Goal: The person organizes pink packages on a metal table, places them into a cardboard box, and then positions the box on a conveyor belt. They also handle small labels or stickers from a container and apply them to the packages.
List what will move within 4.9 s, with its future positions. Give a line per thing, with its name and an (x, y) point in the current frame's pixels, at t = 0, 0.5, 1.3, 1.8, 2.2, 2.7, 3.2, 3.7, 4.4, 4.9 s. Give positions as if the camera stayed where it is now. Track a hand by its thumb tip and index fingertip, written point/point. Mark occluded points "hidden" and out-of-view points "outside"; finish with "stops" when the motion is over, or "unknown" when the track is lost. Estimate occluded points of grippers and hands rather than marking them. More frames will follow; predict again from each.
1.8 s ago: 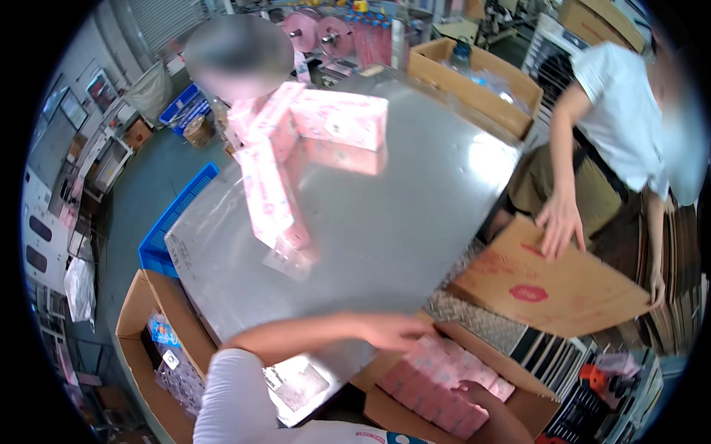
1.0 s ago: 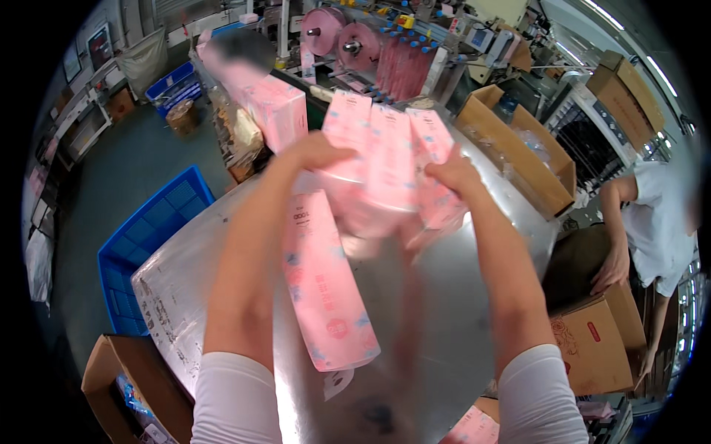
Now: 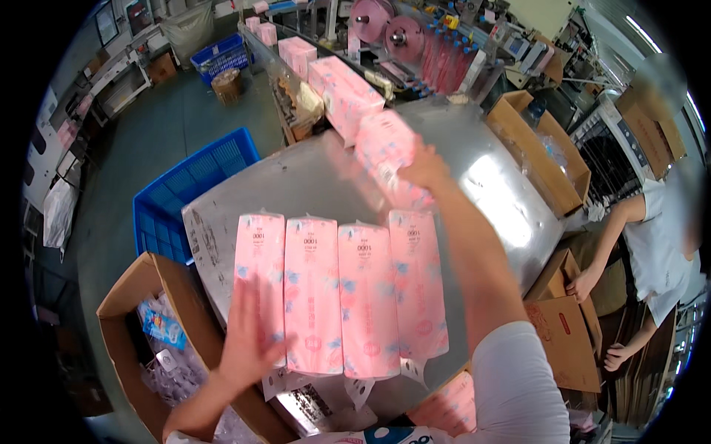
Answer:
pink tissue pack: (259, 286) (279, 287) (440, 391) (446, 397) (454, 402) (454, 402) hidden hidden hidden hidden
pink tissue pack: (313, 295) (340, 303) (460, 413) (460, 417) (461, 416) (461, 416) hidden hidden hidden hidden
pink tissue pack: (369, 300) (391, 313) (461, 423) (452, 420) (468, 428) (468, 428) (468, 428) hidden hidden hidden
pink tissue pack: (419, 284) (440, 304) (465, 434) (448, 425) (464, 420) (464, 420) (464, 420) (464, 420) hidden hidden
pink tissue pack: (392, 158) (486, 297) outside outside outside outside hidden hidden hidden hidden
printed cardboard box: (447, 405) (447, 405) (447, 405) (447, 405) (462, 423) outside outside outside (539, 443) outside
left hand: (285, 335)/(252, 286) (282, 290)/(290, 289) (425, 419)/(433, 395) (447, 424)/(473, 398) (414, 421)/(412, 417) (463, 421)/(459, 403) outside/(471, 430) outside/(514, 435) (490, 434)/(505, 422) (525, 442)/(541, 430)
right hand: (400, 173)/(424, 136) (485, 287)/(466, 292) outside (477, 427)/(506, 422) outside outside outside outside (532, 439)/(547, 437) outside

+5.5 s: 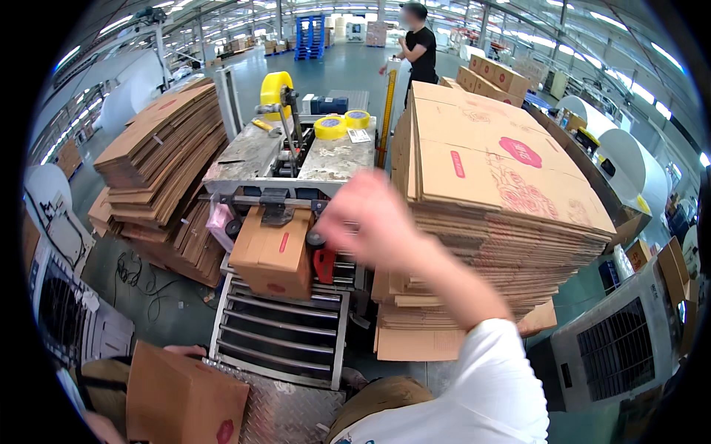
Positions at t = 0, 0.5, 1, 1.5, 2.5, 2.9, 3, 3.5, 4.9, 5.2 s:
printed cardboard box: (500, 155) (519, 141) (404, 160) (266, 438) (267, 425) (295, 422) (297, 421) (290, 426) (278, 427) (282, 413)
left hand: (313, 426)/(300, 419) outside outside outside outside outside outside/(269, 440) (217, 439)/(218, 442) outside outside
right hand: (320, 227)/(328, 222) (494, 156)/(493, 149) unknown

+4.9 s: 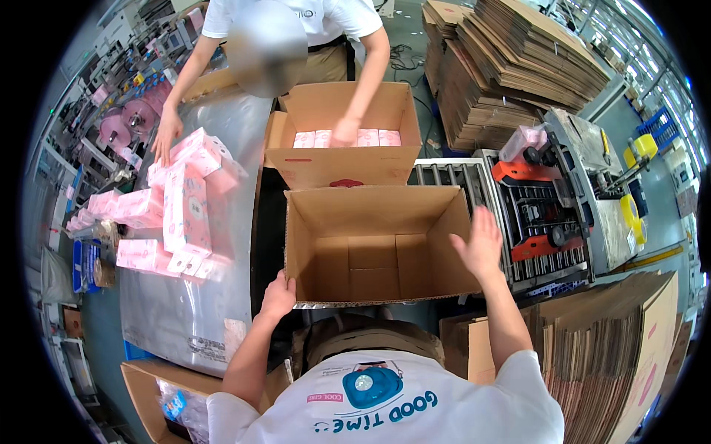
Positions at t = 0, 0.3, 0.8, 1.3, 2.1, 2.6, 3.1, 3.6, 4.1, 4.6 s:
printed cardboard box: (378, 246) (387, 247) (343, 266) (340, 263) (335, 256) (336, 252) (336, 257) (339, 257) (346, 260) (319, 262)
left hand: (294, 277)/(286, 270) (304, 282)/(295, 283) (259, 332)/(266, 329) (211, 348)/(201, 352) (200, 335)/(193, 344) (201, 342)/(194, 352) (201, 347)/(196, 351) (202, 337)/(194, 348) (214, 347)/(199, 353) (160, 289)/(143, 256)
right hand: (454, 240)/(474, 214) (484, 254)/(483, 244) (420, 258)/(418, 253) (418, 255)/(418, 251) (412, 252)/(416, 249) (410, 250)/(413, 248) (412, 250)/(416, 247) (415, 252)/(417, 247) (419, 255)/(422, 248) (226, 230)/(213, 212)

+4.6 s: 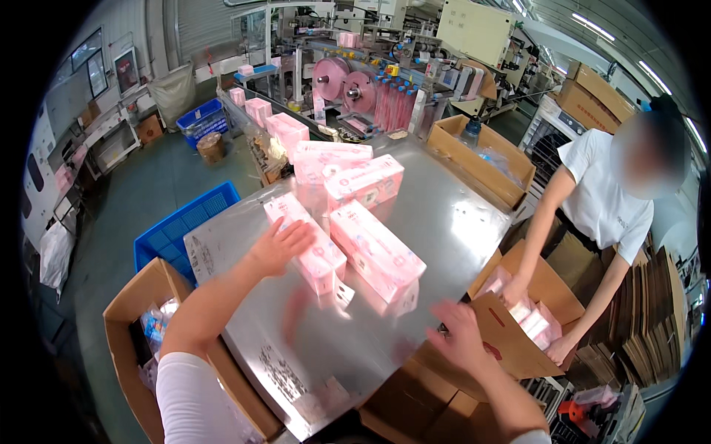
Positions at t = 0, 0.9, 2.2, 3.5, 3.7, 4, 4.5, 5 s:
printed cardboard box: (428, 400) (428, 400) (428, 400) (455, 398) (458, 391) (454, 387) (452, 401) (452, 401)
pink tissue pack: (306, 242) (302, 279) (428, 381) hidden hidden hidden hidden hidden
pink tissue pack: (375, 249) (411, 188) (541, 434) hidden hidden hidden hidden hidden
pink tissue pack: (364, 183) (371, 182) (525, 418) hidden hidden hidden hidden hidden
pink tissue pack: (331, 159) (349, 182) (517, 407) hidden hidden hidden hidden hidden
pink tissue pack: (287, 131) (324, 167) (482, 398) hidden hidden hidden hidden hidden
clear plastic adhesive hooks: hidden hidden hidden hidden (210, 385) (170, 387) (391, 384) (442, 379)
left hand: (289, 274)/(310, 237) (338, 178)/(318, 161) (417, 408)/(426, 389) (243, 380)/(237, 373) (202, 376)/(209, 376) (164, 378)/(170, 374) (388, 372)/(394, 365) (401, 391)/(406, 379)
right hand: (433, 334)/(439, 310) (403, 198)/(427, 180) outside (440, 375)/(450, 369) (432, 364)/(433, 362) (418, 383)/(418, 385) (392, 375)/(389, 351) (457, 371)/(449, 363)

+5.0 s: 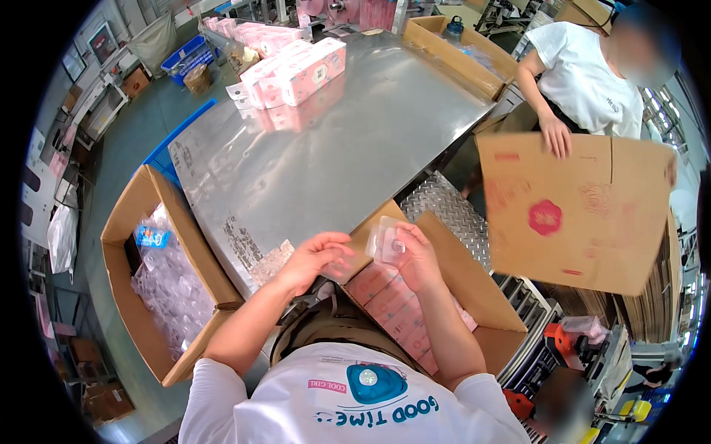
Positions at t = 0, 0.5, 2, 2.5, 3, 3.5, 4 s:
clear plastic adhesive hooks: (386, 241) (353, 249) hidden hidden hidden hidden hidden
pink tissue pack: (313, 71) (313, 71) (313, 71) (364, 94) (343, 146) stops
pink tissue pack: (286, 73) (286, 73) (286, 73) (331, 81) (304, 148) (292, 138) (292, 138)
pink tissue pack: (267, 71) (267, 71) (267, 71) (304, 76) (267, 156) (273, 149) (303, 67)
pink tissue pack: (278, 40) (278, 40) (278, 40) (260, 73) (217, 161) (254, 186) (254, 186)
pink tissue pack: hidden hidden (238, 23) (238, 23) (238, 23) (268, 64) (178, 110)
left hand: (339, 250)/(346, 239) (309, 258)/(311, 261) (207, 130)/(200, 117) (288, 66)/(269, 54) (228, 169)/(214, 140) (301, 57)/(277, 52) (176, 117)/(168, 108)
right hand: (401, 231)/(394, 224) (366, 231)/(359, 229) (330, 140)/(340, 123) (339, 68)/(364, 55) (318, 162)/(316, 134) (258, 161)/(241, 158) (329, 66)/(331, 42)

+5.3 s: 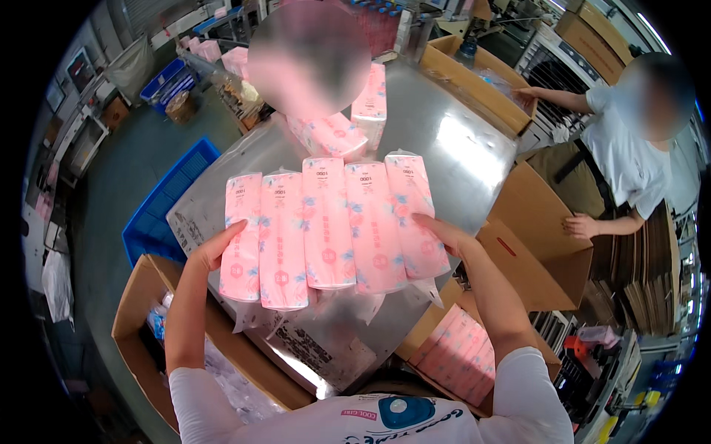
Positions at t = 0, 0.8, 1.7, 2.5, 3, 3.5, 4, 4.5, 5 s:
printed cardboard box: (472, 350) (472, 350) (472, 350) (504, 371) (509, 370) (497, 363) (559, 361) (581, 377) (596, 409)
pink tissue pack: (417, 216) (546, 399) (502, 381) (513, 391) hidden hidden hidden hidden hidden
pink tissue pack: (373, 228) (544, 387) (518, 391) (576, 406) (576, 406) hidden hidden hidden hidden
pink tissue pack: (328, 224) (549, 376) (523, 386) (579, 403) (579, 403) hidden hidden hidden hidden
pink tissue pack: (283, 240) (503, 356) (510, 375) (586, 402) (586, 402) hidden hidden hidden hidden
pink tissue pack: (242, 236) (484, 337) (473, 352) hidden hidden hidden hidden hidden hidden
left hand: (244, 222)/(255, 232) (428, 352)/(435, 341) (465, 338)/(474, 304) (451, 339)/(448, 316) (495, 362)/(492, 353) (459, 336)/(450, 323) (535, 335)/(528, 327) (525, 371)/(518, 368) (412, 318)/(409, 312)
right hand: (414, 215)/(410, 225) (524, 419)/(530, 403) (500, 350)/(513, 346) (505, 407)/(523, 398) (500, 406)/(520, 386) (523, 395)/(511, 403) (570, 364)/(579, 362) (575, 370)/(577, 369) unknown

